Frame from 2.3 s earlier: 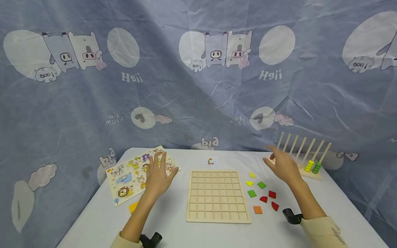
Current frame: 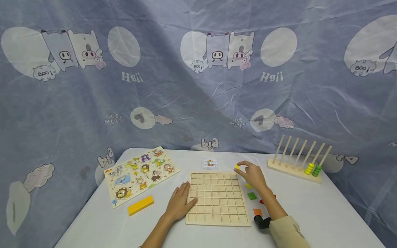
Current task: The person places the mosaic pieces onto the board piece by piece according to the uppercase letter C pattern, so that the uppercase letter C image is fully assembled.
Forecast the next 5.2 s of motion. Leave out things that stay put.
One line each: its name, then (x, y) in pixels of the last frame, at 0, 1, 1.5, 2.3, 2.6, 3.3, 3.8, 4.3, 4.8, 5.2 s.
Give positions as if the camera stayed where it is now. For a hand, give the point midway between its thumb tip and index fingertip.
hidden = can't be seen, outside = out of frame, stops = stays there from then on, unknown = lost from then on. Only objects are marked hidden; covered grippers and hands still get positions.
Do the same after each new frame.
yellow quarter-circle tile: (237, 167) (220, 178) (220, 180) stops
red square tile: (274, 196) (274, 196) (274, 196) (274, 196) (274, 196) (274, 196) (274, 196) (272, 197) (271, 194) (257, 183)
right hand: (239, 168) (223, 179) (223, 181) (223, 181) (224, 180) (255, 174) (277, 189) (279, 199) (278, 195) (264, 185)

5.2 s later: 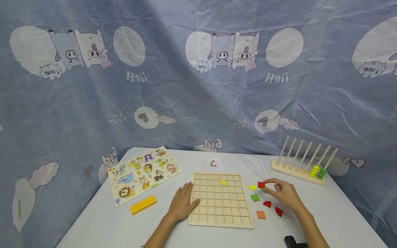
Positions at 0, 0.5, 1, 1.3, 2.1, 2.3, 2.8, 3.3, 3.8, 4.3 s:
red square tile: (261, 185) (234, 174) (221, 176) (218, 178) (217, 182) stops
right hand: (268, 187) (241, 176) (226, 176) (224, 178) (223, 182) (223, 182) (226, 180) (250, 180) (260, 189) (258, 189)

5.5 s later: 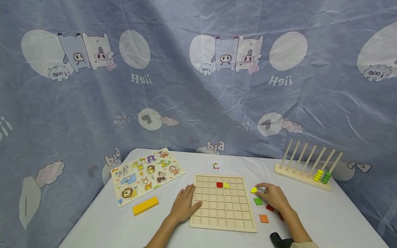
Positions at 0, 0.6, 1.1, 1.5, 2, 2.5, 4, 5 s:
yellow quarter-circle tile: (254, 190) (238, 179) (220, 178) (214, 178) (213, 183) stops
right hand: (260, 190) (244, 181) (226, 179) (219, 179) (219, 183) (218, 184) (269, 188) (274, 195)

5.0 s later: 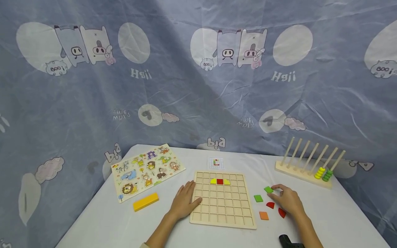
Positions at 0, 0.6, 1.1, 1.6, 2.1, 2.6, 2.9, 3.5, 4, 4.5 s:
green square tile: (269, 189) (268, 189) (268, 190) (251, 179) (216, 182) (213, 185) stops
right hand: (275, 192) (275, 192) (275, 192) (257, 182) (223, 183) (219, 185) (219, 187) (220, 186) (245, 185) (263, 189)

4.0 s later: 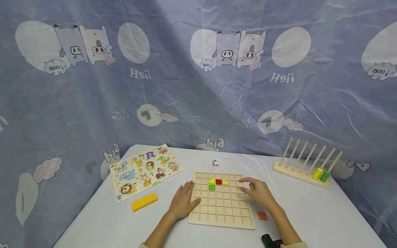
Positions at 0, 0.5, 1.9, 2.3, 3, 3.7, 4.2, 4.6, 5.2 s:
green square tile: (257, 198) (257, 198) (257, 197) (253, 190) (226, 184) (212, 192) stops
right hand: (244, 185) (262, 189) (263, 198) (259, 192) (233, 186) (218, 194) (218, 194) (218, 193) (239, 194)

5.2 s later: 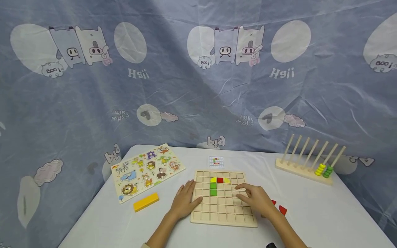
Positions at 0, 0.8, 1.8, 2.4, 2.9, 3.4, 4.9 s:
red quarter-circle tile: (274, 202) (271, 202) (269, 201) (268, 197) (267, 196) (267, 196) (222, 192)
right hand: (240, 193) (277, 202) (274, 203) (274, 197) (270, 198) (272, 198) (226, 194)

